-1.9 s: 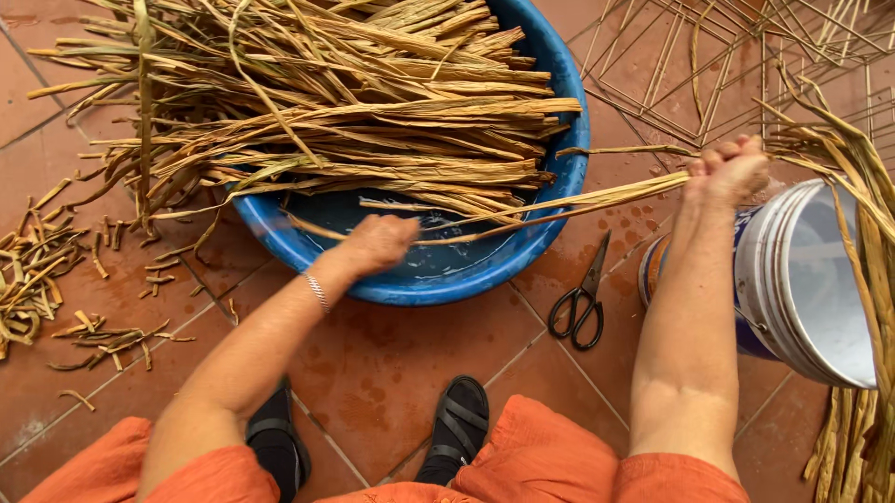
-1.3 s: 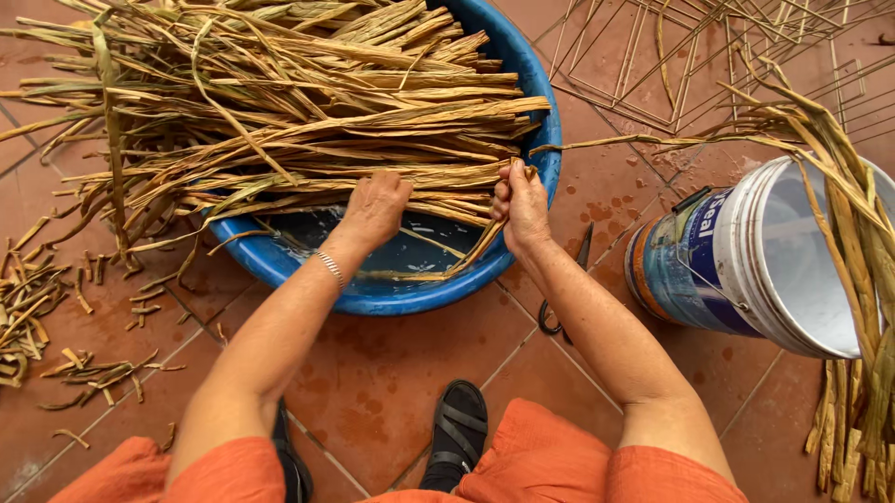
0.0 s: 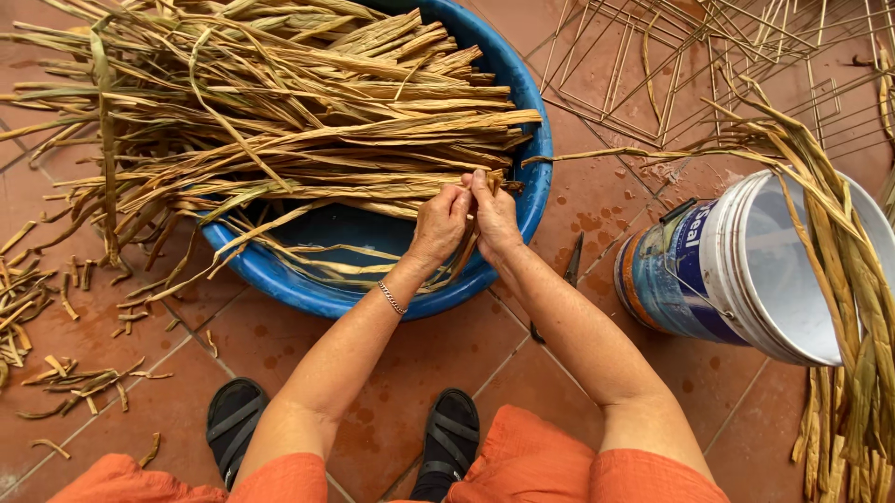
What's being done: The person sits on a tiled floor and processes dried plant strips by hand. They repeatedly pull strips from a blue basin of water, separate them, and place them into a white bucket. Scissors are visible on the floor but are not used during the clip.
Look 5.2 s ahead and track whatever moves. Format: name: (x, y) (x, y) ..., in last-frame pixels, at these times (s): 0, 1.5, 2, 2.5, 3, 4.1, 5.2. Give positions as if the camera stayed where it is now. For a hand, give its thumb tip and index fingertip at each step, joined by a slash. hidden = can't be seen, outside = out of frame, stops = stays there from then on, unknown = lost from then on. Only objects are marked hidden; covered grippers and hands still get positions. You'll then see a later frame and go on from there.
bunch of long dried plant strips: (441, 272) (482, 206) (393, 264) (408, 267) (451, 271) (462, 207) (519, 217)
left hand: (466, 193)/(464, 199) (403, 250)/(391, 252) (349, 265)/(349, 267) (363, 222)/(370, 215) (384, 208)/(386, 210) (473, 200)/(465, 207) (343, 242)/(348, 234)
right hand: (479, 170)/(463, 177) (653, 126)/(640, 120) (438, 183)/(432, 199) (455, 195)/(449, 199) (479, 189)/(469, 200) (490, 147)/(477, 156) (706, 127)/(693, 136)

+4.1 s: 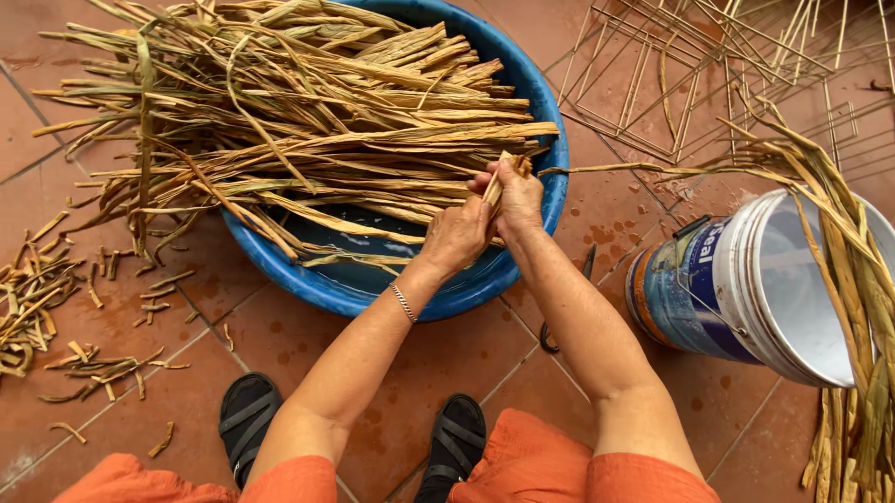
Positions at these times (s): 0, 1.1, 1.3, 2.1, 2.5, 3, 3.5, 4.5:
bunch of long dried plant strips: (475, 212) (532, 224) (501, 258) (457, 242) (489, 199) (432, 184) (371, 264) (383, 234)
left hand: (487, 206)/(478, 213) (360, 243)/(365, 236) (386, 269)/(391, 254) (498, 209)/(491, 159) (485, 218)/(482, 222) (391, 187)/(373, 188) (343, 263)/(342, 262) (341, 245)/(345, 225)
right hand: (505, 155)/(492, 164) (718, 142)/(705, 150) (628, 130)/(610, 145) (524, 130)/(509, 132) (581, 90)/(563, 131) (565, 146)/(564, 144) (415, 291)/(395, 243) (460, 251)/(457, 249)

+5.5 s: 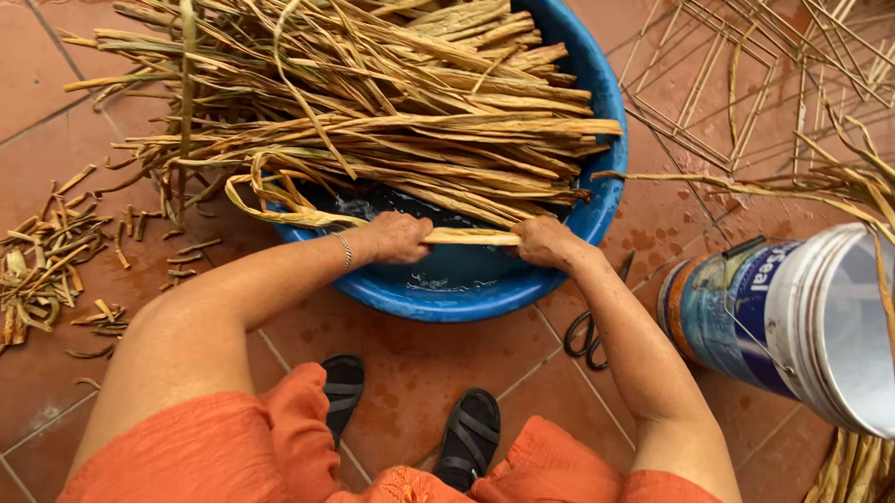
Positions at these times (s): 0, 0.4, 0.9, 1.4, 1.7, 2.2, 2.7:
bunch of long dried plant strips: (447, 236) (487, 203) (516, 254) (504, 223) (489, 238) (486, 249) (443, 256)
left hand: (427, 252)/(417, 241) (404, 234)/(390, 232) (435, 261)/(426, 252) (392, 226)/(386, 228) (362, 229)/(361, 229) (353, 233)/(352, 217) (382, 255)/(388, 255)
right hand: (527, 246)/(519, 243) (617, 194)/(619, 193) (445, 259)/(441, 242) (528, 221)/(536, 230) (497, 247)/(504, 245) (511, 255)/(509, 253) (467, 273)/(465, 261)

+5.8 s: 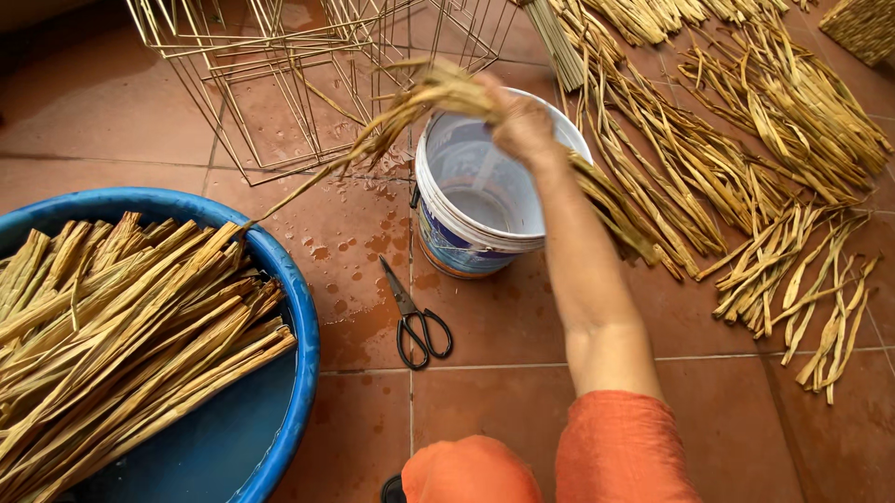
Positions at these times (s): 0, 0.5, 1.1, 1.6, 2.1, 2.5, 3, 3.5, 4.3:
bunch of long dried plant strips: (482, 101) (551, 137) (330, 180) stops
long pale dried plant strip: hidden hidden hidden (207, 402) (189, 397) (178, 425) (145, 441) (157, 436) (159, 460)
right hand: (489, 112)/(480, 74) (491, 149)/(487, 74) (318, 237)/(309, 215) (235, 394)/(255, 391) (260, 336)/(268, 317) (242, 403)/(221, 381) (215, 423)/(224, 422) (194, 419)/(189, 417) (172, 440)/(171, 440)

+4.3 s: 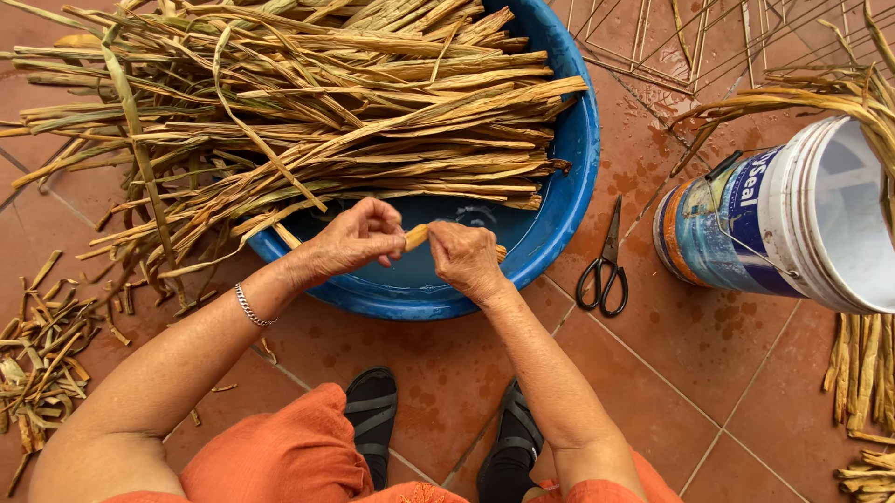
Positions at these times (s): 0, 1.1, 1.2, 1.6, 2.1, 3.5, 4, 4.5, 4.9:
long pale dried plant strip: (413, 239) (407, 234) (407, 233) (420, 221) (403, 227) (413, 226) (413, 237) (402, 223) (411, 227)
left hand: (399, 240)/(400, 226) (405, 235)/(404, 232) (407, 231)/(403, 230) (381, 237)/(381, 220) (361, 227)/(365, 218) (398, 231)/(393, 234) (411, 252)/(418, 236) (394, 229)/(391, 230) (338, 234)/(335, 235)
right hand: (432, 232)/(430, 231) (416, 232)/(419, 242) (417, 231)/(416, 234) (486, 222)/(484, 205) (443, 237)/(434, 234) (434, 222)/(436, 230) (422, 224)/(431, 235) (407, 234)/(411, 234) (466, 244)/(480, 228)

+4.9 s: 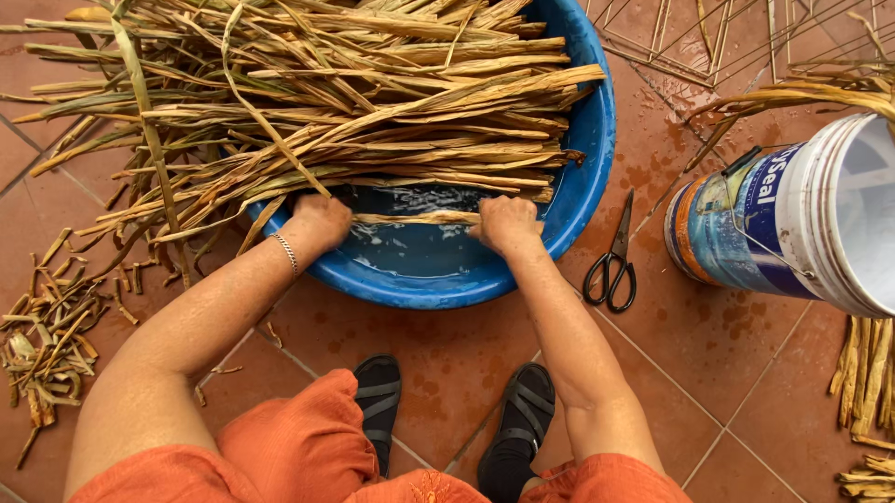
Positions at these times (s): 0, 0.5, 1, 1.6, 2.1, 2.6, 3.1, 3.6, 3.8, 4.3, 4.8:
long pale dried plant strip: (413, 218) (441, 227) (481, 156) (582, 130) (541, 177) (414, 253) (417, 251) (432, 239) (441, 232) (481, 205) (419, 227)
left hand: (339, 224)/(336, 225) (435, 230)/(428, 229) (482, 164)/(477, 183) (584, 142)/(560, 157) (478, 205)/(462, 204) (383, 203)/(382, 193) (412, 202)/(412, 204) (451, 183)/(451, 193) (467, 171)/(466, 183) (469, 214)/(463, 220) (365, 223)/(360, 218)
right hand: (468, 236)/(482, 220) (455, 231)/(458, 212) (501, 143)/(477, 140) (658, 48)/(663, 75) (759, 92)/(754, 107) (478, 179)/(471, 182) (472, 178)/(471, 184) (462, 173)/(455, 168) (476, 165)/(461, 160) (555, 140)/(548, 148) (519, 159)/(510, 168)

